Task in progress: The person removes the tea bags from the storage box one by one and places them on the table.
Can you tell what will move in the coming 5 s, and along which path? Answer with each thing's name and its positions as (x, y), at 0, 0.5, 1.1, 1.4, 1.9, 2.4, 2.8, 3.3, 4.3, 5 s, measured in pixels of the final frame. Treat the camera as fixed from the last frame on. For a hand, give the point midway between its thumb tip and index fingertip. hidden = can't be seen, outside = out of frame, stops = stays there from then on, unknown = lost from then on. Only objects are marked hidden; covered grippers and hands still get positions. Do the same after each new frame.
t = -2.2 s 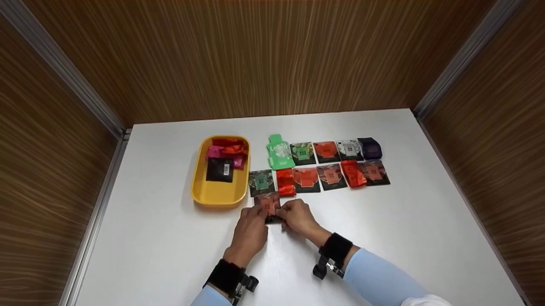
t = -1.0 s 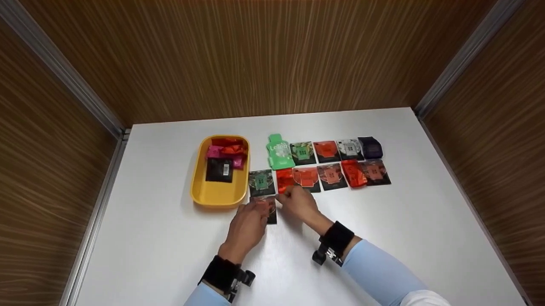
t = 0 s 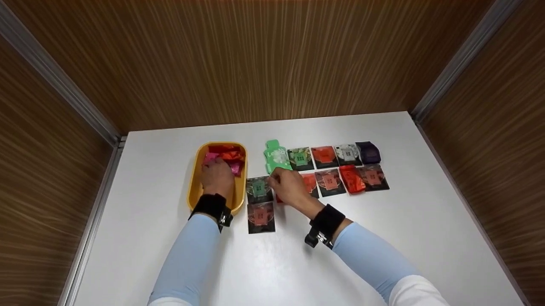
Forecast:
black tea bag with white print: hidden hidden (223, 169) (247, 166) (272, 181) (286, 212) (290, 219) stops
left hand: (226, 163) (225, 165) (223, 163) (242, 164) (266, 179) (275, 215) (276, 220) (275, 219) (268, 199) (233, 156)
right hand: (274, 179) (276, 180) (276, 182) (272, 180) (285, 183) (298, 208) (303, 216) (304, 216) (302, 206) (278, 175)

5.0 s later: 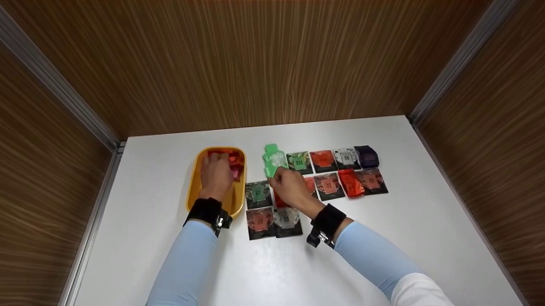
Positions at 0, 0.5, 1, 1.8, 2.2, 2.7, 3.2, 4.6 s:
shiny red tea packet: (235, 160) (235, 160) (233, 159) (263, 170) (277, 185) (290, 201) (308, 217) (308, 229)
left hand: (233, 161) (235, 157) (231, 158) (261, 166) (273, 176) (289, 192) (312, 220) (263, 187)
right hand: (277, 179) (276, 179) (276, 181) (282, 168) (285, 178) (300, 199) (319, 214) (290, 185)

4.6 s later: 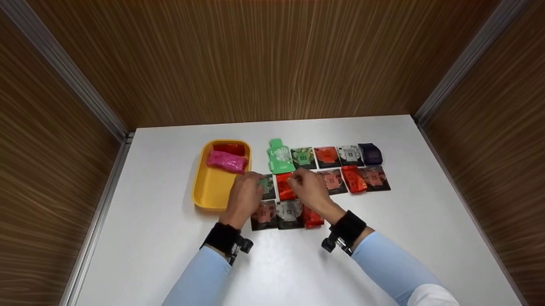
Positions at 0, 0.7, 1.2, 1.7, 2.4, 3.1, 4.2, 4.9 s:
pink tea packet: (227, 162) (229, 159) (230, 171) (229, 171) (225, 156) (286, 168) (336, 212) (337, 210)
left hand: (268, 179) (238, 166) (241, 171) (231, 166) (237, 155) (287, 166) (321, 220) (323, 220)
right hand: (294, 178) (274, 175) (275, 178) (276, 180) (275, 180) (291, 172) (345, 217) (348, 214)

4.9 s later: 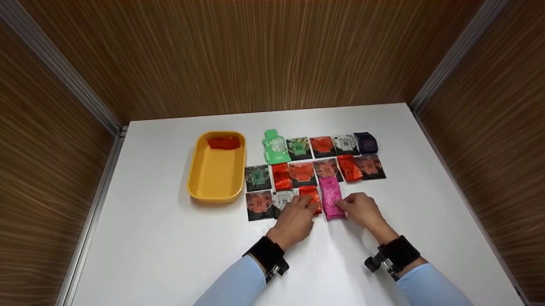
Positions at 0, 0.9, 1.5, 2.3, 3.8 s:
left hand: (319, 209) (246, 152) (229, 142) (232, 147) unknown
right hand: (344, 202) (295, 169) (270, 162) (269, 166) unknown

